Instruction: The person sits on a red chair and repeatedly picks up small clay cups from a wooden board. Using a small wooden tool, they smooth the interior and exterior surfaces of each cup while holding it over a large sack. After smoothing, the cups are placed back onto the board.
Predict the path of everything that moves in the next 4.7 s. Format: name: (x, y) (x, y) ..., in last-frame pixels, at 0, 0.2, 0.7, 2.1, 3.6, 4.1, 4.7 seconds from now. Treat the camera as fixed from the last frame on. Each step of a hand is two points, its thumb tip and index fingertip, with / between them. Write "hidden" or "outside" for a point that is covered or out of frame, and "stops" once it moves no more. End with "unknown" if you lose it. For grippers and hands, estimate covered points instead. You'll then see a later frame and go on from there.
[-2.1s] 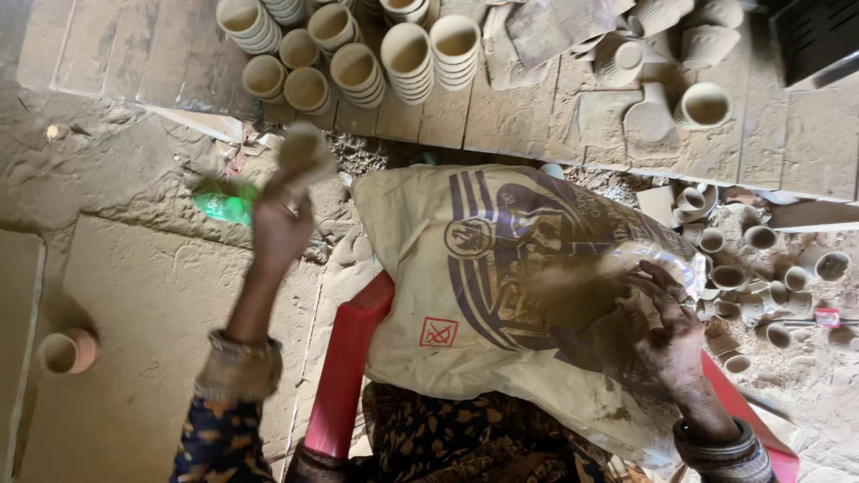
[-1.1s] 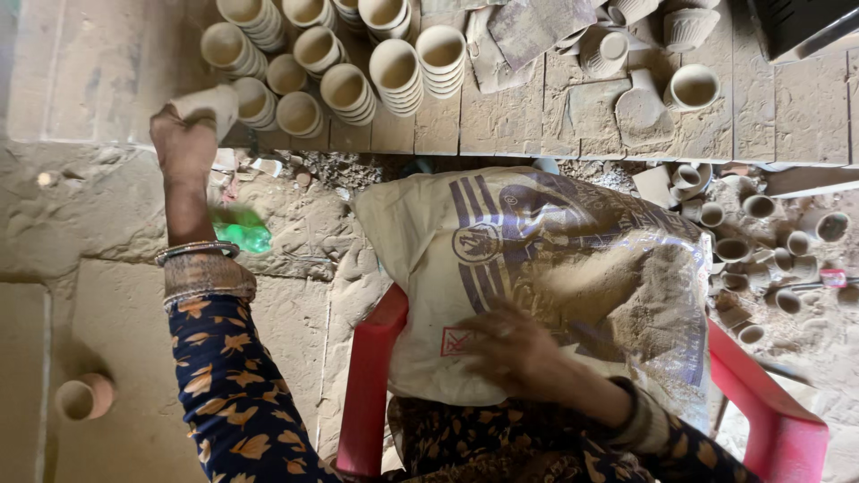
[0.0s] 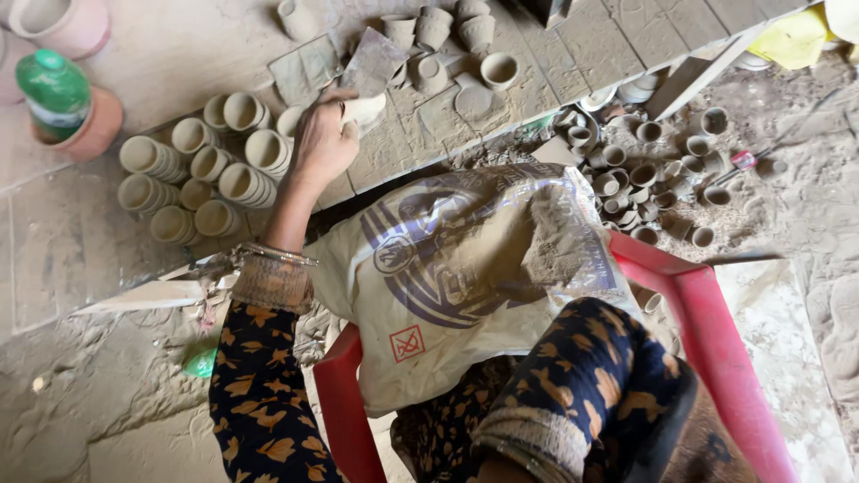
small clay cup: (428, 72) (428, 72) (428, 72) (428, 73) (457, 231) (476, 246) hidden
flat beige smoothing tool: (362, 110) (392, 146) (377, 203) (388, 221) (446, 209) (467, 224) (470, 243)
left hand: (347, 125)/(356, 104) (376, 157)/(386, 131) (376, 211)/(378, 190) (385, 223)/(390, 224) (445, 209)/(446, 175) (491, 248)/(502, 223) (507, 292)/(520, 259)
right hand: (580, 246)/(573, 245) (583, 238)/(573, 235) (587, 214)/(573, 201) (424, 95)/(429, 58) (452, 219)/(460, 199) (483, 261)/(473, 261) (507, 278)/(496, 283)

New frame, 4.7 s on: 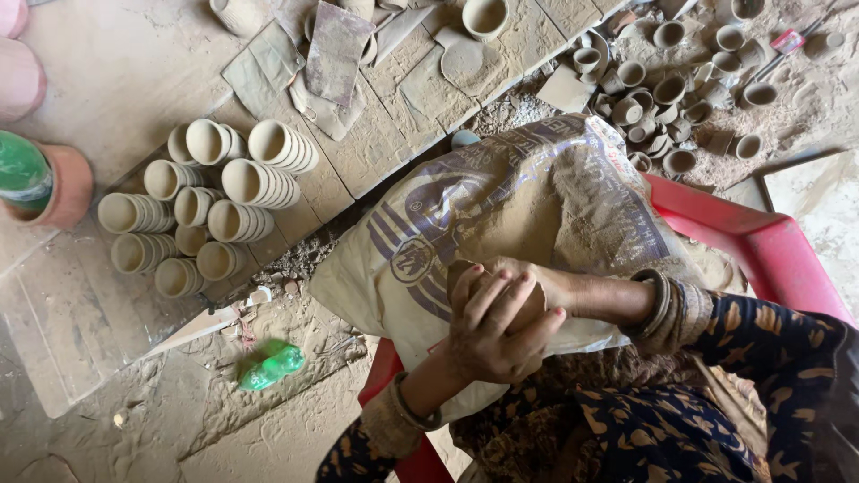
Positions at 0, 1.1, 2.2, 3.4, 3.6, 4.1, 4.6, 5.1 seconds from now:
small clay cup: hidden (497, 283) (498, 313) (470, 272) (450, 258) (464, 281) (453, 288) hidden
flat beige smoothing tool: (499, 298) (475, 292) (489, 321) (476, 308) (445, 281) (459, 310) (448, 294) (470, 305)
left hand: (556, 353)/(565, 311) (494, 315)/(459, 263) (525, 374)/(542, 338) (484, 278)/(452, 218) (440, 289)/(422, 238) (439, 252)/(453, 222) (459, 311)/(459, 271) (484, 323)/(474, 284)
right hand: (550, 319)/(537, 315) (498, 297)/(483, 271) (486, 251)/(502, 250) (457, 277)/(460, 255) (437, 280)/(441, 270) (446, 295)/(444, 259) (447, 289)/(452, 273) (441, 292)/(439, 282)

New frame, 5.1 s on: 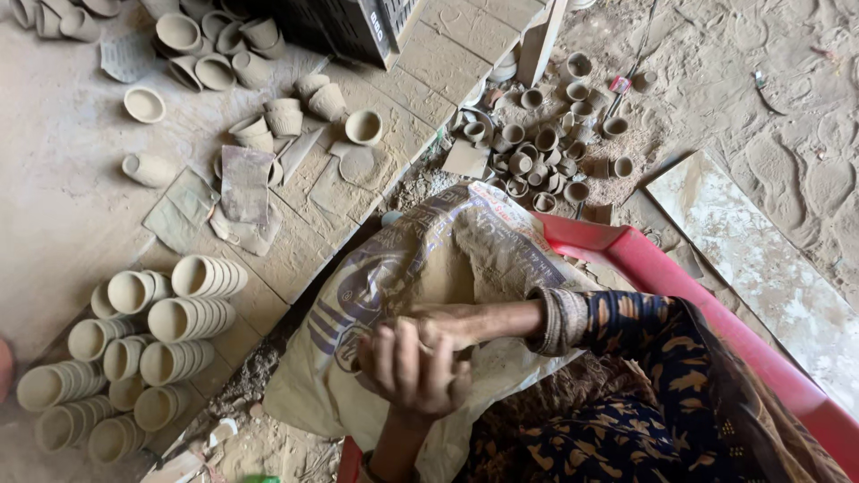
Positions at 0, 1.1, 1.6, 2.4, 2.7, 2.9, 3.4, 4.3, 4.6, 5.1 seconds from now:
small clay cup: hidden (414, 315) (423, 320) (414, 307) (436, 313) (422, 304) (406, 298) (407, 297) (431, 308) (413, 312)
flat beige smoothing tool: (409, 352) (362, 339) (391, 340) (424, 352) (412, 336) (433, 336) (403, 320) (418, 349) (413, 329) (416, 352)
left hand: (427, 364)/(407, 332) (354, 336)/(349, 306) (437, 343)/(428, 315) (442, 347)/(433, 326) (453, 345)/(442, 323) (444, 334)/(433, 315) (435, 333)/(421, 314) (437, 350)/(416, 326) (448, 338)/(435, 317) (429, 342)/(416, 322)
right hand: (395, 350)/(395, 343) (422, 284)/(408, 300) (413, 304)/(405, 304) (404, 318)/(399, 310) (407, 289)/(399, 292) (410, 288)/(404, 297) (410, 294)/(394, 293) (398, 305)/(393, 292) (403, 303)/(403, 297) (399, 303)/(393, 294)

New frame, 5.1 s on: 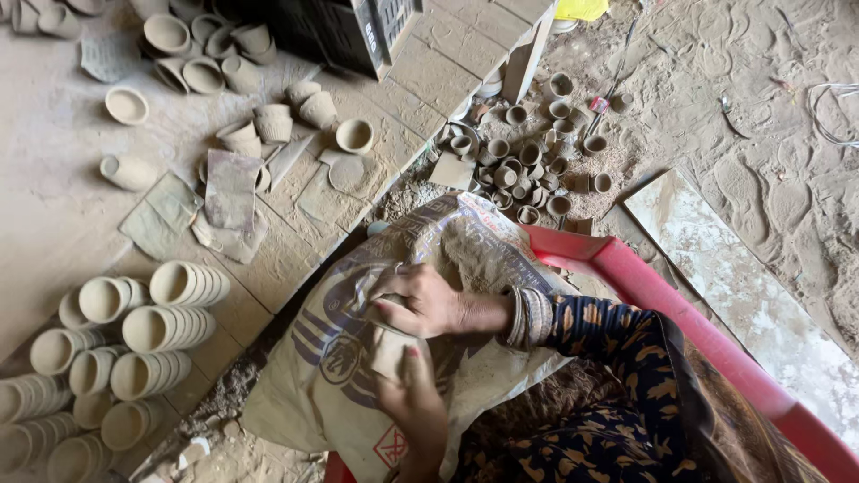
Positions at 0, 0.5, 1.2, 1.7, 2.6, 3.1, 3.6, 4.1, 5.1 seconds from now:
small clay cup: (395, 315) (421, 311) (437, 268) (434, 287) (430, 305) (426, 309) (436, 330) (449, 334) (429, 301)
flat beige smoothing tool: (397, 356) (411, 335) (338, 343) (372, 319) (427, 346) (417, 359) (432, 367) (433, 356) (401, 322)
left hand: (411, 346)/(398, 326) (437, 332)/(432, 309) (339, 351)/(332, 326) (418, 330)/(407, 315) (433, 329)/(429, 315) (448, 364)/(433, 334) (440, 344)/(438, 331) (449, 340)/(446, 332) (416, 320)/(415, 317)
right hand: (382, 305)/(375, 296) (405, 296)/(399, 297) (437, 250)/(407, 252) (423, 256)/(406, 271) (419, 289)/(407, 288) (424, 319)/(413, 304) (427, 336)/(406, 307) (438, 315)/(419, 302) (429, 283)/(410, 283)

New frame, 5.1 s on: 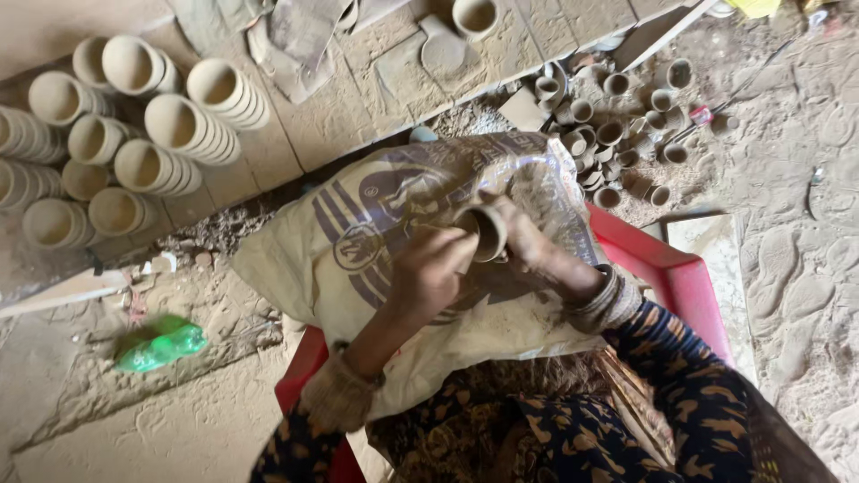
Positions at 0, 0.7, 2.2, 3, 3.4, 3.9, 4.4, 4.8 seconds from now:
small clay cup: (483, 232) (437, 223) (466, 240) (479, 248) (491, 246) (465, 253) (481, 249) (463, 253)
flat beige smoothing tool: (450, 241) (424, 258) (430, 224) (444, 236) (461, 247) (433, 234) (446, 237) (427, 225)
left hand: (466, 246)/(466, 242) (396, 244)/(401, 225) (443, 224)/(452, 208) (468, 247)/(455, 211) (456, 248)/(457, 218) (405, 250)/(433, 227) (478, 254)/(468, 218) (428, 239)/(444, 215)
right hand: (495, 214)/(468, 207) (455, 243)/(452, 205) (471, 255)/(463, 232) (469, 261)/(461, 246) (478, 250)/(471, 240) (480, 278)/(472, 254) (485, 256)/(475, 247) (481, 274)/(472, 257)

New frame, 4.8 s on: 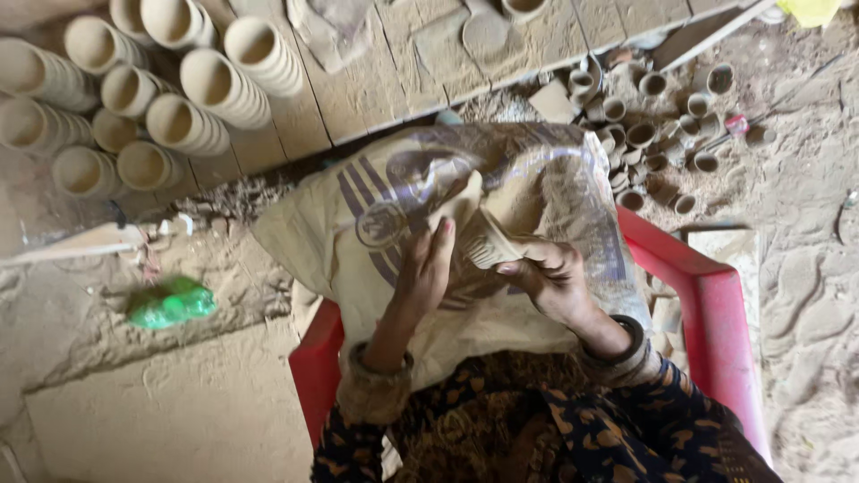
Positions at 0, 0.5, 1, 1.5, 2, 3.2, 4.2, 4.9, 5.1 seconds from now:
small clay cup: (491, 243) (508, 228) (491, 238) (508, 248) (486, 259) (502, 239) (497, 252) (514, 243) (527, 232)
flat beige smoothing tool: (459, 212) (481, 251) (464, 261) (483, 242) (488, 225) (475, 210) (479, 225) (490, 235) (499, 253)
left hand: (459, 225)/(476, 202) (498, 249)/(485, 224) (447, 228)/(470, 213) (493, 242)/(494, 205) (495, 257)/(497, 230) (461, 225)/(479, 217) (463, 227)/(480, 212) (509, 255)/(502, 217) (520, 256)/(510, 225)
right hand: (508, 265)/(501, 247) (506, 256)/(502, 250) (502, 269)/(496, 239) (499, 261)/(490, 250) (492, 291)/(490, 272) (511, 269)/(507, 255) (508, 276)/(506, 250) (509, 258)/(503, 243) (511, 255)/(504, 239)

